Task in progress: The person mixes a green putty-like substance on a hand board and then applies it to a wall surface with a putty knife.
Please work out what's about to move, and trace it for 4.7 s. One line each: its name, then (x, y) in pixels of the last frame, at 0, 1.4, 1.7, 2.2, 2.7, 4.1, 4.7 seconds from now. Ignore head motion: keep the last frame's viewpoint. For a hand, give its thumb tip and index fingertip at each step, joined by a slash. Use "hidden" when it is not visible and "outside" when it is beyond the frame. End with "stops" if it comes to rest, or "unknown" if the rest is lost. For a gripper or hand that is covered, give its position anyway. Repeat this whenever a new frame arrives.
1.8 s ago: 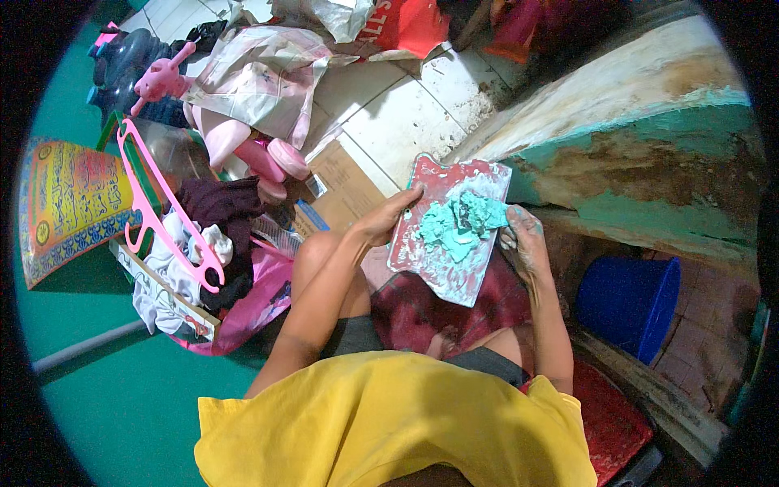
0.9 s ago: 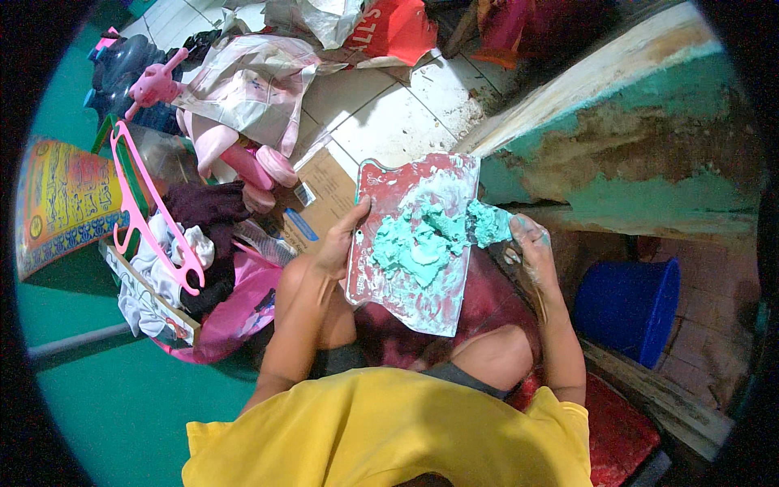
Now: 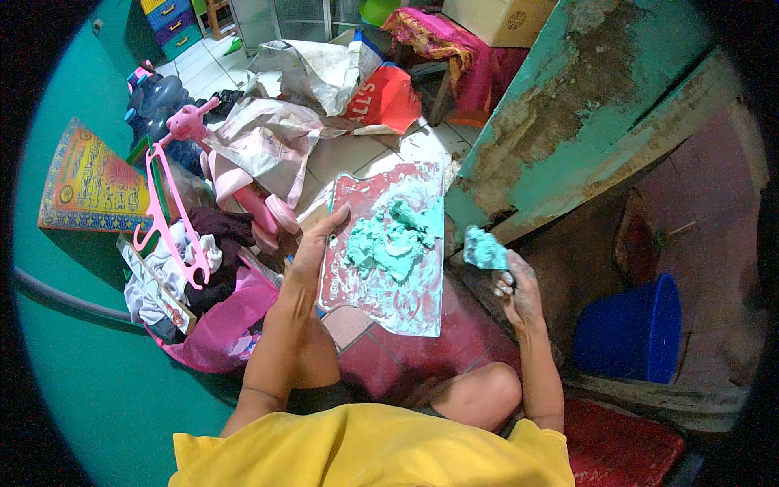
red hand board with green putty: (386, 248) (396, 285) (397, 297) (410, 273) (413, 266) (411, 257) (404, 249)
putty knife: (489, 253) (499, 231) (491, 260) (467, 269) (442, 274) (449, 254) (422, 263)
left hand: (339, 207)/(361, 209) (383, 232)/(395, 245) (392, 238)/(407, 252) (391, 229)/(404, 243) (381, 223)/(406, 233) (367, 222)/(396, 226) (358, 221)/(393, 221)
right hand: (511, 256)/(503, 259) (521, 221)/(521, 222) (504, 247)/(514, 247) (478, 262)/(480, 264) (462, 304)/(450, 283) (473, 284)/(463, 253) (456, 291)/(432, 263)

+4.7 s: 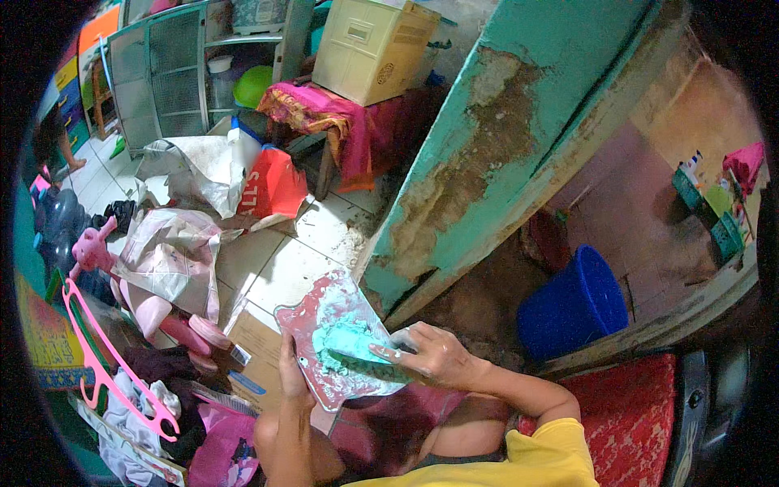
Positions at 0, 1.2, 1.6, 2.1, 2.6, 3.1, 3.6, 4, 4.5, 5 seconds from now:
red hand board with green putty: (338, 340) (336, 341) (333, 342) (332, 342) (334, 344) (358, 342) (370, 351) (377, 358) (387, 384) (392, 380)
putty knife: (365, 349) (366, 350) (361, 355) (362, 355) (361, 355) (392, 349) (438, 302) (417, 325) (392, 333) (381, 342)
left hand: (287, 328)/(318, 317) (291, 329)/(318, 319) (289, 329)/(318, 317) (288, 329)/(319, 317) (289, 331)/(320, 319) (307, 331)/(326, 321) (322, 325)/(346, 324) (342, 323)/(359, 328) (372, 332)/(388, 344) (372, 338)/(389, 345)
right hand: (404, 361)/(376, 347) (402, 371)/(390, 359) (397, 377)/(385, 364) (398, 377)/(385, 364) (400, 373)/(380, 367) (429, 355)/(421, 350) (452, 293)/(451, 289) (427, 315)/(426, 313) (398, 318)/(398, 311) (392, 339)/(378, 329)

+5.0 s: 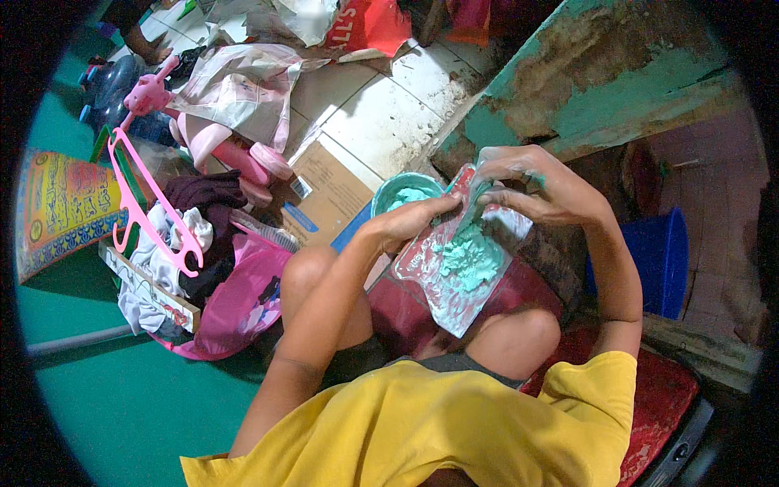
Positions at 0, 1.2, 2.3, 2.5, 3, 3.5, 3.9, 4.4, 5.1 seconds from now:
red hand board with green putty: (461, 256) (444, 202) (448, 201) (450, 203) (440, 188) (440, 171) (429, 161) (426, 161) (455, 185)
putty knife: (473, 205) (493, 243) (502, 207) (534, 187) (464, 222) (525, 207) (496, 199) (525, 200) (535, 178)
left hand: (458, 198)/(472, 213) (410, 153)/(430, 166) (419, 163)/(438, 177) (417, 157)/(435, 170) (404, 155)/(436, 164) (400, 157)/(433, 156) (397, 161)/(433, 154) (390, 161)/(424, 150) (404, 162)/(440, 156)
right hand: (489, 205)/(475, 187) (528, 276)/(518, 261) (521, 206)/(515, 204) (554, 195)/(554, 186) (486, 263)/(476, 242) (545, 204)/(539, 188) (515, 212)/(513, 195) (542, 213)/(542, 196) (554, 186)/(550, 168)

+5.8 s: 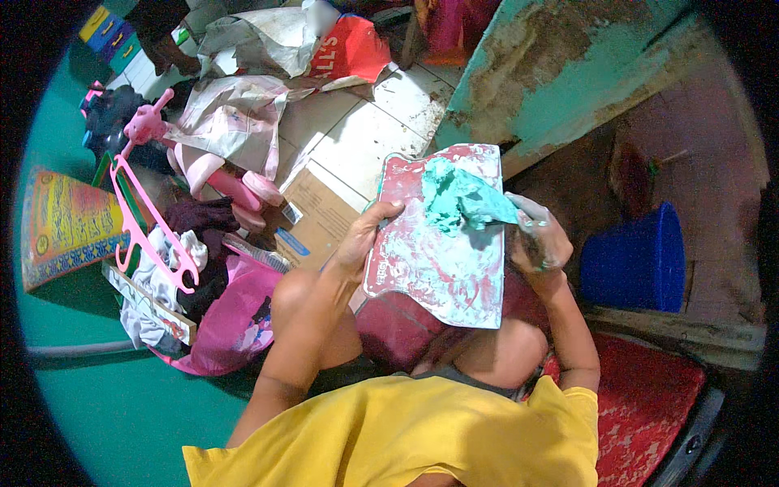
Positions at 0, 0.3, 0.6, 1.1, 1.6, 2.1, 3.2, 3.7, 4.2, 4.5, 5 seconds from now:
red hand board with green putty: (438, 236) (430, 234) (424, 238) (415, 229) (423, 256) (417, 273) (433, 277) (416, 265) (415, 288) (418, 281) (428, 241)
putty knife: (492, 206) (491, 209) (491, 226) (494, 229) (531, 216) (505, 242) (511, 231) (560, 245) (529, 244) (513, 264) (525, 231)
left hand: (394, 202)/(418, 198) (385, 204)/(413, 197) (375, 206)/(405, 195) (361, 201)/(392, 191) (378, 227)/(402, 215) (367, 234)/(398, 223) (383, 233)/(409, 228) (376, 226)/(400, 224) (398, 239)/(416, 244) (396, 225)/(417, 231) (389, 205)/(405, 207)
right hand: (521, 220)/(521, 213) (512, 235)/(512, 226) (512, 252)/(511, 240) (516, 259)/(516, 252) (556, 232)/(553, 217) (527, 243)/(527, 248) (531, 255)/(536, 247) (586, 256)/(581, 245) (552, 212)/(545, 215) (535, 225)/(528, 230) (544, 233)/(540, 221)

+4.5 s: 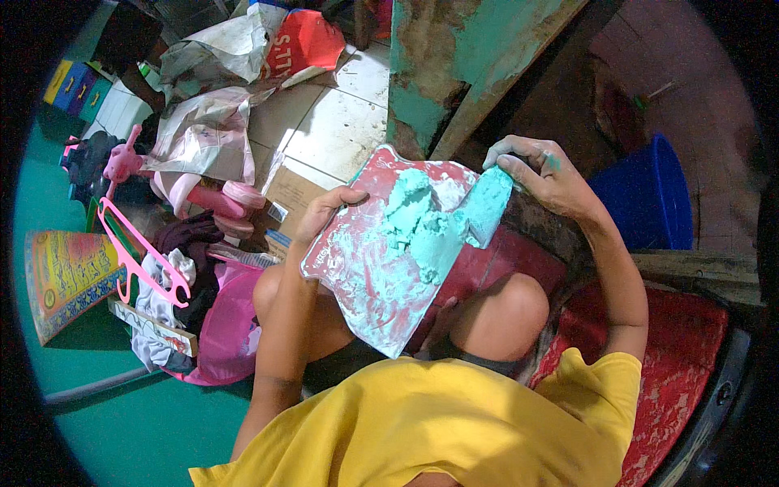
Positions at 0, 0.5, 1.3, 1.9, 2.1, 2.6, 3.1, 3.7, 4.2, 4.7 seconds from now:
red hand board with green putty: (392, 246) (396, 203) (405, 204) (422, 216) (424, 220) (398, 214) (404, 206) (404, 220) (386, 210) (384, 206)
putty knife: (488, 205) (496, 169) (482, 193) (502, 141) (480, 145) (427, 222) (472, 181) (451, 164) (419, 214) (419, 207)
left hand: (356, 192)/(380, 194) (346, 175)/(365, 174) (365, 181)/(387, 184) (379, 194)/(402, 189) (386, 180)/(407, 186) (352, 177)/(382, 179) (349, 175)/(380, 176) (357, 178)/(386, 182) (342, 183)/(375, 177) (335, 186)/(367, 175)
right hand: (501, 157)/(497, 165) (517, 166)/(510, 155) (496, 190)/(494, 190) (512, 129)/(515, 127) (491, 129)/(496, 141) (455, 241)/(435, 226) (496, 182)/(493, 176) (458, 148)/(464, 160) (448, 232)/(424, 212) (448, 222)/(437, 208)

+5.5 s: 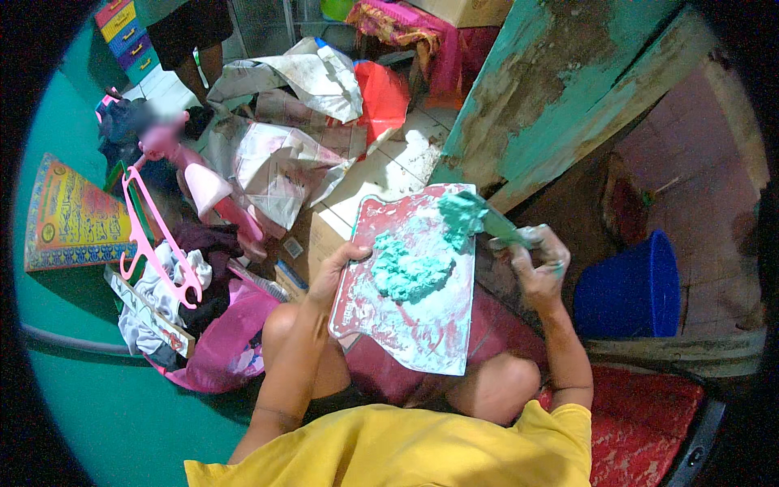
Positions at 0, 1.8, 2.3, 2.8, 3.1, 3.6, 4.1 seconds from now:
red hand board with green putty: (408, 276) (416, 291) (427, 306) (425, 294) (418, 277) (418, 252) (420, 245)
putty knife: (497, 225) (513, 243) (545, 223) (511, 258) (514, 236) (474, 251) (460, 249)
left hand: (364, 249)/(389, 241) (368, 264)/(391, 246) (383, 269)/(401, 258) (381, 258)/(401, 247) (381, 238)/(398, 237) (376, 224)/(398, 225) (384, 217)/(405, 223)
right hand: (514, 250)/(513, 241) (538, 236)/(531, 242) (569, 203)/(571, 207) (530, 230)/(534, 231) (546, 230)/(547, 225) (522, 266)/(504, 250) (503, 261)/(483, 247)

